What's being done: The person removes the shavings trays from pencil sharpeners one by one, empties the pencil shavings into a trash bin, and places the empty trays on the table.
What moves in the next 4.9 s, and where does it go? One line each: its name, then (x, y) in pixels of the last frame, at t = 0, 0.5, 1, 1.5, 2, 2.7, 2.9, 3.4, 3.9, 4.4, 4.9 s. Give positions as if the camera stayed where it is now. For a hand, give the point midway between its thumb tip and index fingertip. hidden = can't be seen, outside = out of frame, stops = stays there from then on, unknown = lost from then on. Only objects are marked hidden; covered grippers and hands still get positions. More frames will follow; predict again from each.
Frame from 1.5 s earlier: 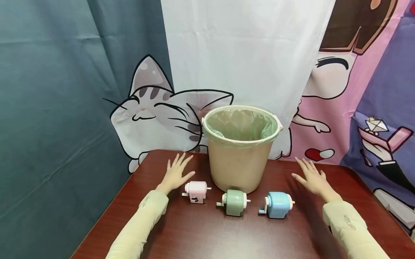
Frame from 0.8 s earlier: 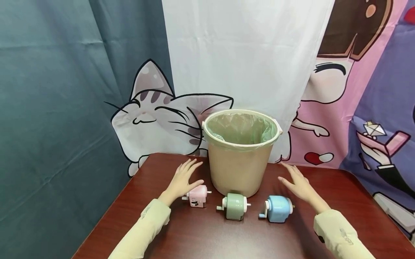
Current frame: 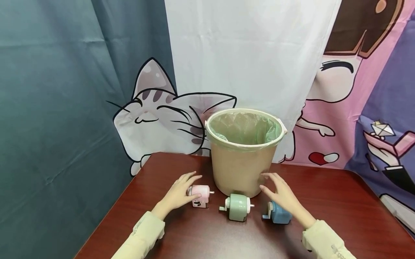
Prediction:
pink pencil sharpener: (200, 196) (200, 196) (200, 196) (202, 196) (201, 193) (206, 184) (213, 186) (228, 189) (236, 185) (235, 184) (234, 178)
left hand: (200, 187) (203, 191) (204, 194) (203, 196) (200, 193) (207, 183) (213, 184) (229, 188) (233, 180) (234, 187) (232, 181)
right hand: (261, 182) (248, 190) (235, 194) (229, 196) (231, 196) (236, 189) (236, 186) (234, 188) (242, 184) stops

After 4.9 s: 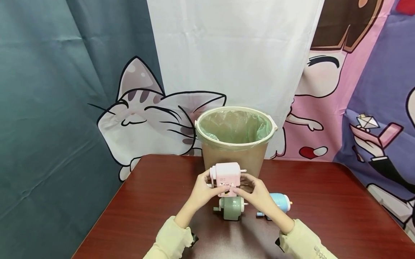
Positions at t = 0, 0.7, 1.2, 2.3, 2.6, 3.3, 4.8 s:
pink pencil sharpener: (227, 178) (229, 179) (227, 180) (226, 183) (225, 183) (220, 185) (220, 191)
left hand: (225, 182) (226, 183) (224, 185) (223, 186) (222, 186) (216, 189) (217, 193)
right hand: (233, 184) (235, 186) (234, 188) (233, 190) (232, 190) (229, 192) (233, 196)

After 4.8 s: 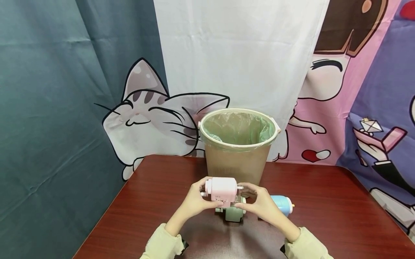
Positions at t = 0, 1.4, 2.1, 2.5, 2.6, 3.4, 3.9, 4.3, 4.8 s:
pink pencil sharpener: (222, 191) (218, 193) (212, 189) (202, 191) (201, 191) (189, 190) (191, 192) stops
clear pink shavings tray: (237, 199) (236, 198) (234, 199) (237, 197) (237, 197) (241, 197) (244, 197) (246, 196) (247, 191)
left hand: (220, 194) (216, 194) (209, 189) (198, 192) (195, 193) (186, 191) (187, 193) stops
right hand: (235, 196) (238, 198) (240, 197) (243, 196) (243, 196) (246, 198) (250, 197) (253, 196) (255, 191)

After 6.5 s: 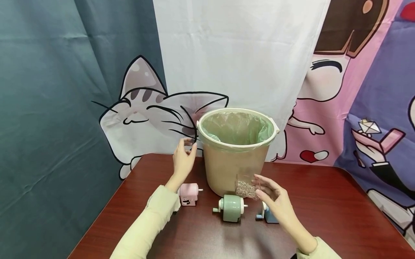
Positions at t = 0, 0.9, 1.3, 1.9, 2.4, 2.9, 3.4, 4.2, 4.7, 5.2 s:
clear pink shavings tray: (246, 186) (246, 181) (238, 161) (239, 121) (241, 98) (244, 94) (248, 104) stops
left hand: (193, 141) (200, 120) stops
right hand: (255, 184) (254, 178) (246, 157) (248, 115) (249, 91) (248, 87) (246, 95) (247, 100) (245, 104) (243, 105)

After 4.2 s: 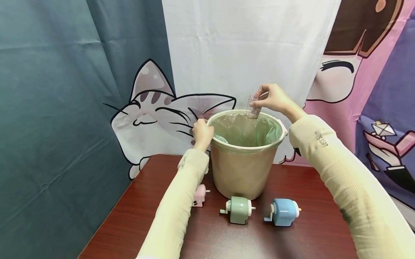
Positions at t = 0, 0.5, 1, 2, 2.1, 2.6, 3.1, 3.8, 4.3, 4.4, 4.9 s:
clear pink shavings tray: (254, 107) (257, 109) (255, 107) (252, 110) (252, 110) (249, 114) (243, 113) (240, 118) (234, 125) (234, 128) (231, 145)
left hand: (209, 125) (209, 125) (209, 124) (209, 124) (209, 124) (209, 124) (209, 124) (206, 123) (206, 137) (208, 143) (211, 171)
right hand: (254, 101) (252, 106) (250, 107) (250, 112) (249, 110) (246, 107) (248, 108) (247, 118) (242, 127) (243, 129) (242, 148)

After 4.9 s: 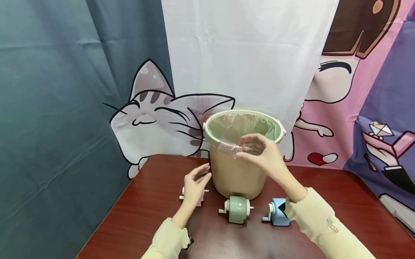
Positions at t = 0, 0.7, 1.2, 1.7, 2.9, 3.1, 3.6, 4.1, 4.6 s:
clear pink shavings tray: (230, 144) (220, 167) (204, 191) (195, 209) (189, 221) stops
left hand: (209, 170) (196, 183) (179, 189) (172, 189) (169, 189) (170, 189) (184, 186) (215, 200) (237, 208)
right hand: (241, 147) (228, 171) (210, 194) (200, 211) (193, 223) (193, 220) (198, 214) (237, 200) (249, 208)

